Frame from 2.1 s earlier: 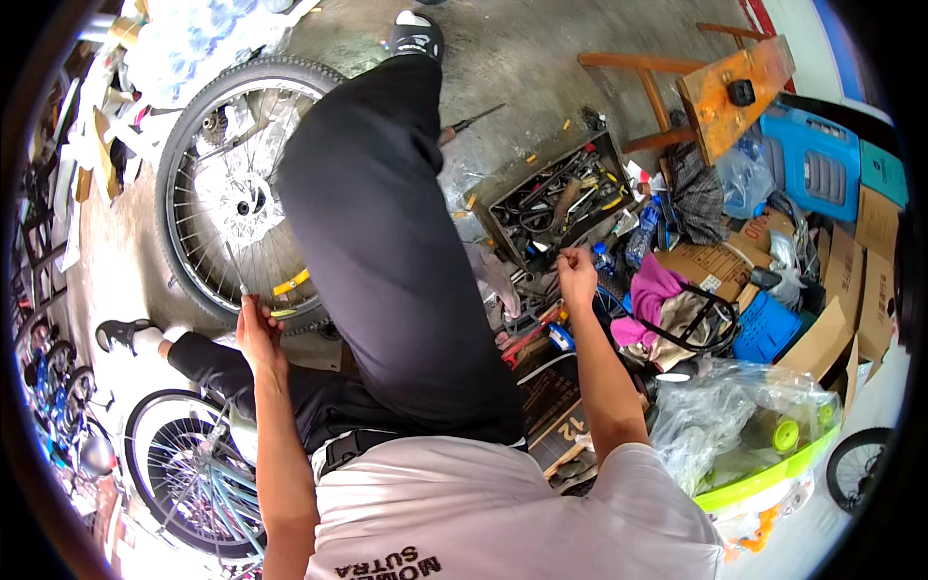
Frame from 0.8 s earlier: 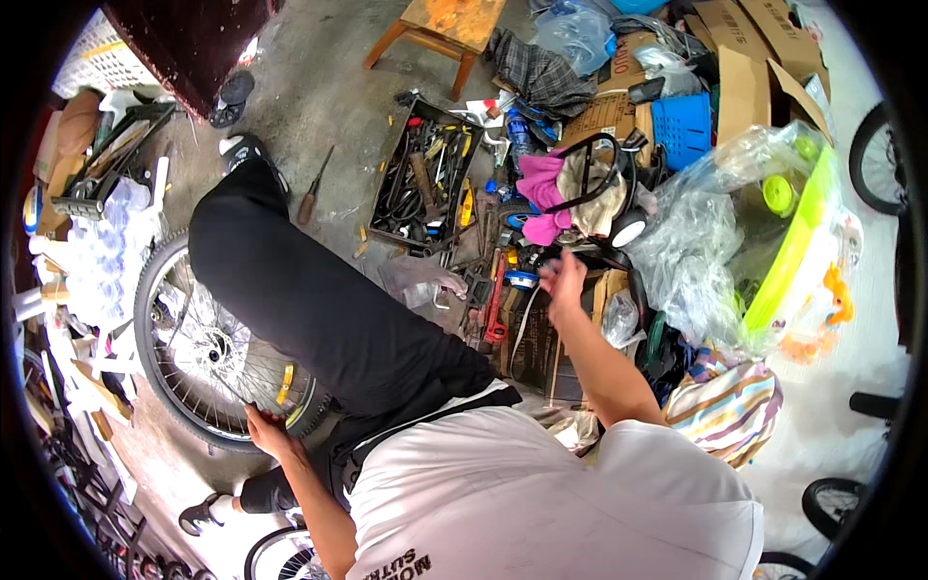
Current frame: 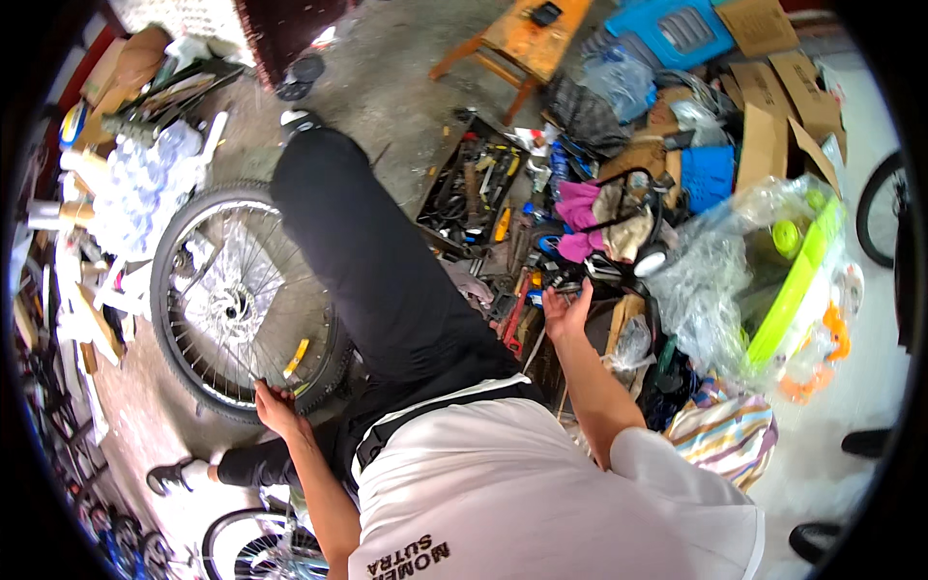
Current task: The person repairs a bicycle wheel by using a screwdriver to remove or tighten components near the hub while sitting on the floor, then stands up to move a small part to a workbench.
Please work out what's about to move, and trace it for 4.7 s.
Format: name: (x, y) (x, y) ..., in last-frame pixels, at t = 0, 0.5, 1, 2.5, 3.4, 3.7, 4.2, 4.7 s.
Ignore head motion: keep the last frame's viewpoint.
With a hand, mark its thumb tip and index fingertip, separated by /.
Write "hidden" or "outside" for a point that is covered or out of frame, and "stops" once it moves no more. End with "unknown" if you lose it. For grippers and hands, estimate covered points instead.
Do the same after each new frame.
red-handled screwdriver: (255, 378) (208, 357) (197, 352) (251, 340) (236, 356) (232, 348) (222, 338) (220, 332)
round speaker magnet with metal frame: (567, 287) (268, 180) (196, 308) (240, 319) (259, 337) (254, 331) hidden hidden
left hand: (254, 383)/(265, 380) (213, 365)/(216, 351) (212, 370)/(202, 364) (253, 355)/(258, 346) (240, 355)/(230, 356) (237, 345)/(228, 347) (226, 334)/(219, 338) (224, 328)/(218, 332)
right hand: (589, 279)/(567, 282) (286, 197)/(257, 131) (207, 321)/(179, 276) (236, 275)/(214, 310) (254, 320)/(246, 343) (255, 318)/(244, 339) stops

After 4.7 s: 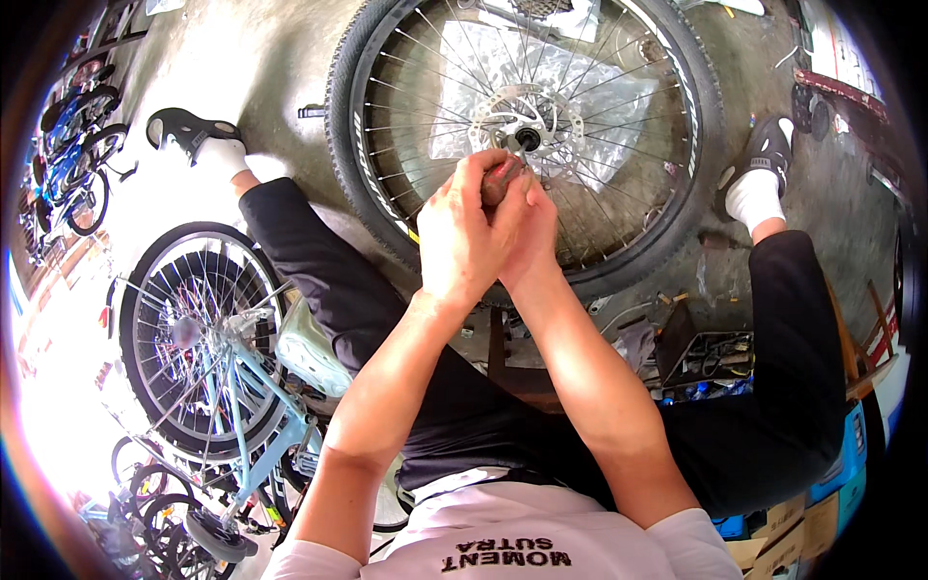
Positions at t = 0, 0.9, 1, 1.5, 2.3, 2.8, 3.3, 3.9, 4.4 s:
red-handled screwdriver: (506, 168) (482, 166) (475, 182) (456, 263) (490, 261) (506, 259) (488, 272) (389, 215) (458, 178)
round speaker magnet with metal frame: hidden (475, 222) (489, 221) hidden (703, 404) (696, 402) (749, 418) (815, 435) hidden
left hand: (522, 181)/(501, 159) (492, 173)/(470, 157) (476, 194)/(454, 176) (453, 325)/(465, 279) (476, 293)/(475, 270) (490, 292)/(490, 269) (478, 309)/(473, 280) (386, 246)/(412, 231) (480, 204)/(468, 189)
right hand: (526, 172)/(498, 166) (497, 222)/(473, 244) (516, 219)/(491, 243) unknown

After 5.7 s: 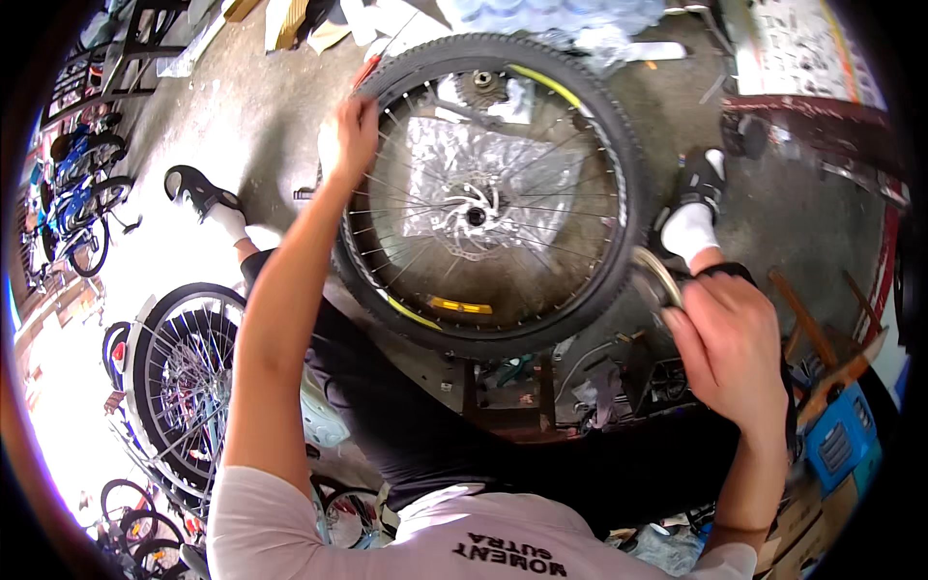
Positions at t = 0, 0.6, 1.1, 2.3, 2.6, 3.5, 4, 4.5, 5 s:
round speaker magnet with metal frame: (655, 281) (496, 437) (441, 332) hidden hidden hidden (447, 335) (477, 328) (516, 353)
long yellow and black screwdriver: hidden hidden hidden hidden hidden (647, 377) (689, 427) hidden hidden
dirty pale pink rag: hidden hidden (616, 402) (616, 402) (616, 402) (616, 402) (589, 426) (838, 293) (815, 190)
left hand: (375, 105)/(372, 108) (441, 421)/(461, 402) (420, 340)/(426, 342) (443, 336)/(438, 339) (454, 338)/(446, 338) (403, 329)/(395, 303) (451, 345)/(448, 349) (443, 341)/(457, 340) (479, 364)/(498, 362)
right hand: (674, 315)/(700, 324) (547, 475)/(565, 419) (695, 410)/(692, 403) (697, 395)/(693, 391) (657, 400)/(656, 396) (643, 373)/(637, 370) (684, 426)/(677, 424) unknown

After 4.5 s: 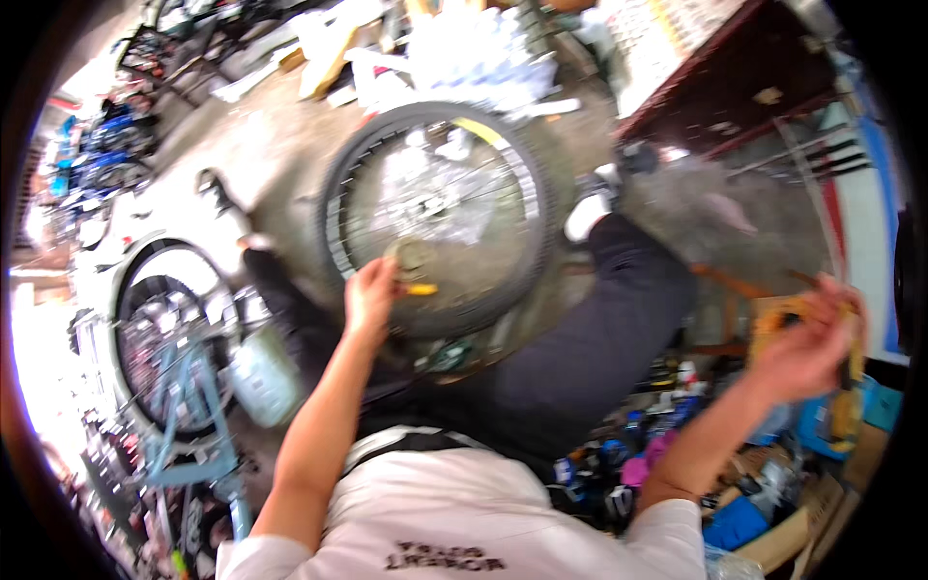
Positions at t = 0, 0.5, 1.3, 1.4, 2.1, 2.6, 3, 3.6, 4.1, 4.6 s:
round speaker magnet with metal frame: (410, 258) (428, 227) (450, 239) (453, 241) (458, 255) (373, 282) (382, 272) (361, 256) (350, 237) (340, 258)
long yellow and black screwdriver: (850, 312) (782, 279) (503, 301) (491, 305) (446, 310) (379, 327) (393, 307) (369, 299) (344, 283) (337, 303)
dirty pale pink rag: (729, 213) (701, 173) (701, 173) (701, 173) (701, 173) (701, 173) (708, 180) (698, 207) (659, 456) (658, 520)
left hand: (386, 263)/(397, 272) (404, 232)/(418, 241) (428, 240)/(439, 248) (431, 240)/(443, 251) (438, 260)/(455, 256) (359, 289)/(371, 290) (368, 273)/(380, 277) (350, 258)/(361, 256) (339, 244)/(348, 244) (325, 266)/(336, 265)
right hand: (838, 323)/(841, 297) (792, 297)/(797, 253) (492, 331)/(481, 317) (486, 335)/(473, 322) (463, 331)/(453, 314) (676, 210)/(677, 209) (717, 205)/(718, 203) (716, 235)/(728, 225) (646, 505)/(671, 493) (704, 521)/(719, 516)

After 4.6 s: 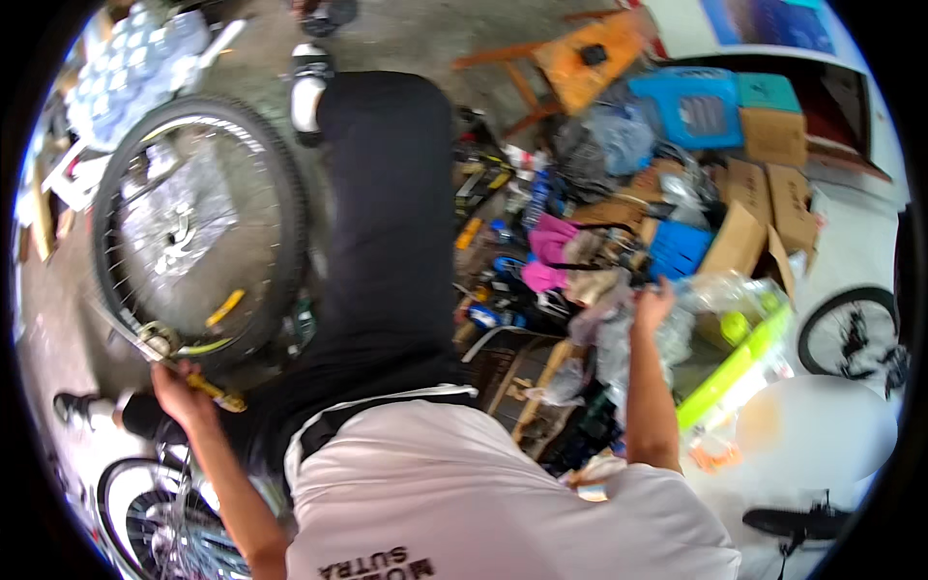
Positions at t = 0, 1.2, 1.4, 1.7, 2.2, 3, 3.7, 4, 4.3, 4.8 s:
round speaker magnet with metal frame: (157, 342) (197, 295) (199, 293) (207, 293) (204, 314) (198, 296) (199, 298) (205, 301) (194, 305) (179, 316)
long yellow and black screwdriver: (190, 378) (217, 342) (217, 340) (215, 335) (206, 341) (180, 381) (218, 367) (228, 368) (224, 372) (189, 384)
left hand: (154, 362)/(160, 352) (229, 355)/(231, 347) (228, 349)/(230, 340) (222, 345)/(230, 334) (217, 351)/(225, 345) (203, 394)/(185, 379) (237, 382)/(216, 375) (248, 387)/(225, 378) (247, 390)/(223, 382) (222, 428)/(186, 414)
right hand: (644, 284)/(655, 271) (184, 272)/(181, 284) (191, 270)/(184, 276) (198, 274)/(194, 276) (193, 294)/(190, 296) (193, 269)/(187, 271) (184, 293)/(188, 282) (194, 299)/(194, 287) (186, 299)/(184, 287) (170, 305)/(171, 296)

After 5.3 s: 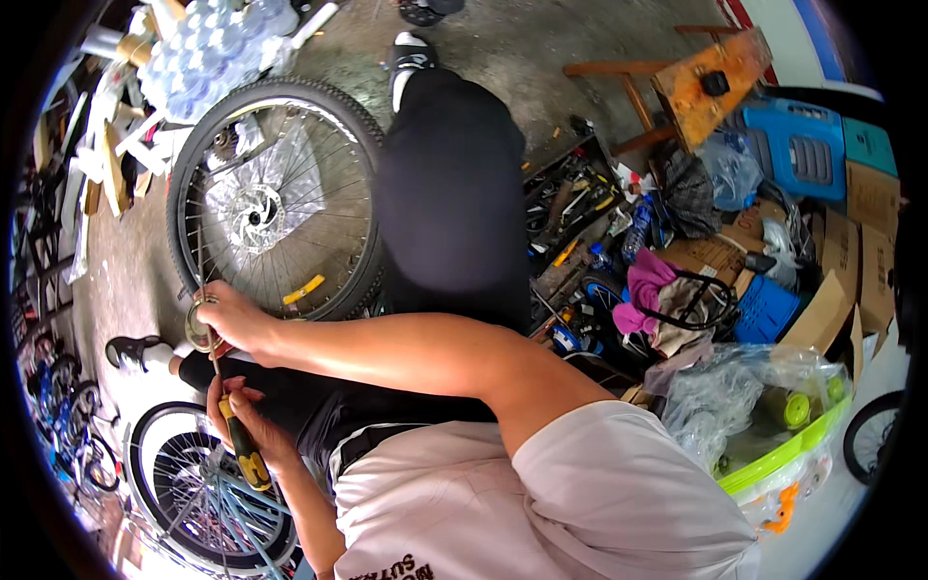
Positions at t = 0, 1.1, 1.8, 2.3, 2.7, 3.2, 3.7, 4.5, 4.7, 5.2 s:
round speaker magnet with metal frame: (204, 323) (235, 293) (232, 283) (229, 276) (224, 258) (220, 244) (256, 239) (204, 249) (206, 244) (213, 232)
long yellow and black screwdriver: (228, 405) (200, 367) (198, 368) (223, 320) (225, 302) (222, 273) (226, 267) (214, 264) (219, 258) (221, 244)
left hand: (229, 394)/(216, 377) (198, 350)/(192, 331) (204, 355)/(201, 343) (227, 310)/(224, 308) (230, 290)/(226, 289) (229, 260)/(221, 263) (235, 255)/(223, 257) (223, 253)/(214, 256) (225, 248)/(218, 249) (230, 235)/(224, 238)
right hand: (197, 313)/(193, 300) (592, 199)/(584, 194) (568, 186)/(567, 181) (255, 57)/(247, 56) (287, 241)/(292, 249) (271, 232)/(282, 224) (247, 245)/(255, 228) (269, 237)/(280, 239) (276, 249)/(287, 252) (278, 261)/(289, 259)

